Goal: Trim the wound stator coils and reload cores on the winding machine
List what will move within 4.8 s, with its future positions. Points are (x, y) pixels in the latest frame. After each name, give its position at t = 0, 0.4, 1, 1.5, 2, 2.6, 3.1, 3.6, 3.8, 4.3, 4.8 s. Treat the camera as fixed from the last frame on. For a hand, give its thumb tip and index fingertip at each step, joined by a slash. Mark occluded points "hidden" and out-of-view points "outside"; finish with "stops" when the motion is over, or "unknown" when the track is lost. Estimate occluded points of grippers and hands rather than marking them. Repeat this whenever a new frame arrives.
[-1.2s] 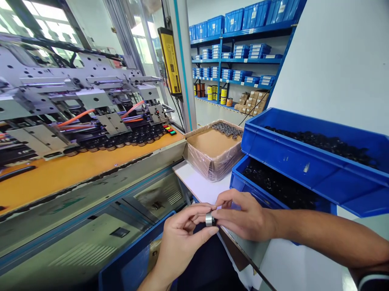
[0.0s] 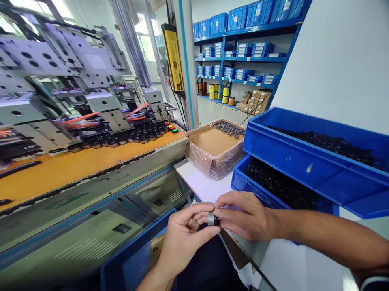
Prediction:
silver metal stator core: (211, 219) (211, 218) (210, 220) (211, 219) (211, 224) (213, 226) (194, 230) (193, 222) (192, 221) (196, 217) (206, 217)
black plastic end cap: (216, 220) (216, 218) (216, 220) (216, 220) (216, 226) (212, 219) (194, 224) (189, 223) (188, 222) hidden hidden
black plastic end cap: hidden hidden hidden hidden hidden hidden hidden hidden hidden (214, 203) (212, 216)
left hand: (219, 229)/(215, 209) (219, 230)/(215, 209) (218, 231)/(214, 210) (219, 233)/(214, 210) (220, 238)/(216, 213) (220, 236)/(213, 215) (195, 233)/(195, 229) (204, 229)/(198, 215) (200, 228)/(195, 214) (206, 226)/(200, 207) (215, 226)/(210, 207)
right hand: (221, 220)/(216, 216) (221, 222)/(217, 213) (221, 222)/(216, 215) (220, 225)/(217, 214) (221, 233)/(217, 218) (226, 226)/(216, 222) (280, 116)/(279, 129) (286, 140)/(290, 156) (288, 132)/(294, 140) (219, 209)/(216, 208) (219, 219)/(214, 215)

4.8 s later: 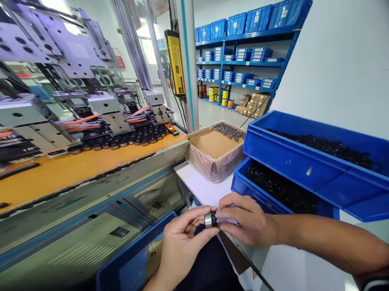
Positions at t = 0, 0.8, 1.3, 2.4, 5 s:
silver metal stator core: (208, 221) (213, 227) (211, 227) (161, 172) hidden
left hand: (217, 230)/(212, 210) (223, 234)/(213, 214) (218, 231)/(214, 217) (163, 175)/(161, 174) (242, 144)/(243, 141)
right hand: (221, 223)/(216, 218) (222, 232)/(216, 222) (220, 228)/(213, 225) (229, 202)/(224, 187) unknown

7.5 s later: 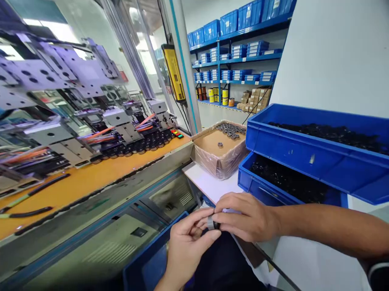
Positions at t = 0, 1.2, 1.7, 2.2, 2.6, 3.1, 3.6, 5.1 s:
silver metal stator core: (211, 223) (209, 224) (210, 223) (213, 224) (212, 229) (202, 229) (199, 219) (214, 216)
black plastic end cap: (216, 225) (214, 224) (215, 224) (213, 224) (212, 224) (201, 225) (195, 220) hidden
left hand: (220, 231)/(214, 210) (219, 232)/(213, 211) (221, 235)/(214, 212) (225, 233)/(214, 211) (217, 234)/(215, 222) (211, 233)/(204, 227) (209, 227)/(202, 212) (223, 224)/(218, 206)

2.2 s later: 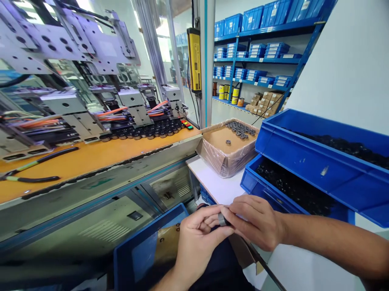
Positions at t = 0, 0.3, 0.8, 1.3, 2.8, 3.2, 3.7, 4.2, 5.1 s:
silver metal stator core: (222, 220) (221, 224) (210, 223) (206, 212) (222, 212) (221, 214) (227, 216) (225, 215) (225, 209)
black plastic end cap: (222, 219) (221, 219) (208, 219) (202, 213) hidden hidden hidden hidden hidden
black plastic end cap: hidden hidden hidden hidden (228, 212) (227, 214) (228, 210) (225, 211) (226, 204)
left hand: (233, 230)/(224, 207) (225, 230)/(225, 218) (218, 229)/(212, 221) (216, 222)/(210, 206) (230, 221)/(228, 203) (229, 225)/(225, 203) (234, 223)/(227, 201) (235, 222)/(226, 209) (226, 213)/(225, 208)
right hand: (233, 227)/(224, 215) (231, 228)/(220, 222) unknown

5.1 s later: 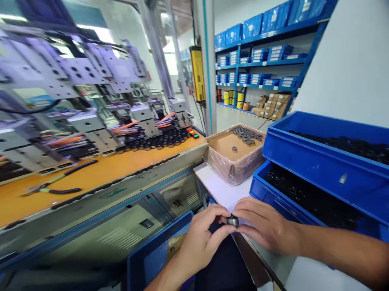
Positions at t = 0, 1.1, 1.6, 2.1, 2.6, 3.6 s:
silver metal stator core: (234, 149) (234, 149) (235, 146) (202, 205) (225, 221) (231, 225)
left hand: (234, 226)/(232, 221) (222, 147)/(221, 142) (242, 146)/(240, 144) (204, 211)/(205, 200) (231, 231)/(228, 212) (243, 233)/(234, 214)
right hand: (239, 228)/(231, 218) (274, 196)/(278, 201) (276, 189)/(274, 192) (264, 171)/(261, 173) (247, 222)/(239, 220) (242, 230)/(238, 219)

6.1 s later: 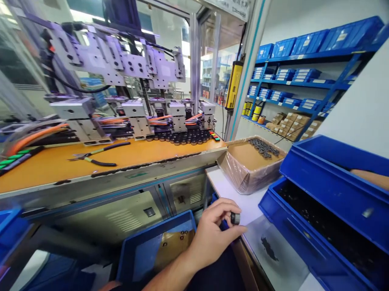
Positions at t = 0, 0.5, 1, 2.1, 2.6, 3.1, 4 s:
silver metal stator core: (236, 219) (237, 217) (254, 229) (255, 233) (260, 228) (257, 227) hidden
black plastic end cap: hidden (331, 156) (262, 231) (255, 228) (260, 223) (257, 223) hidden
left hand: (248, 230)/(243, 216) (245, 228)/(245, 211) (262, 246)/(260, 221) (253, 240)/(259, 228) (254, 223)/(255, 212) (254, 229)/(261, 224) (211, 149)/(208, 148)

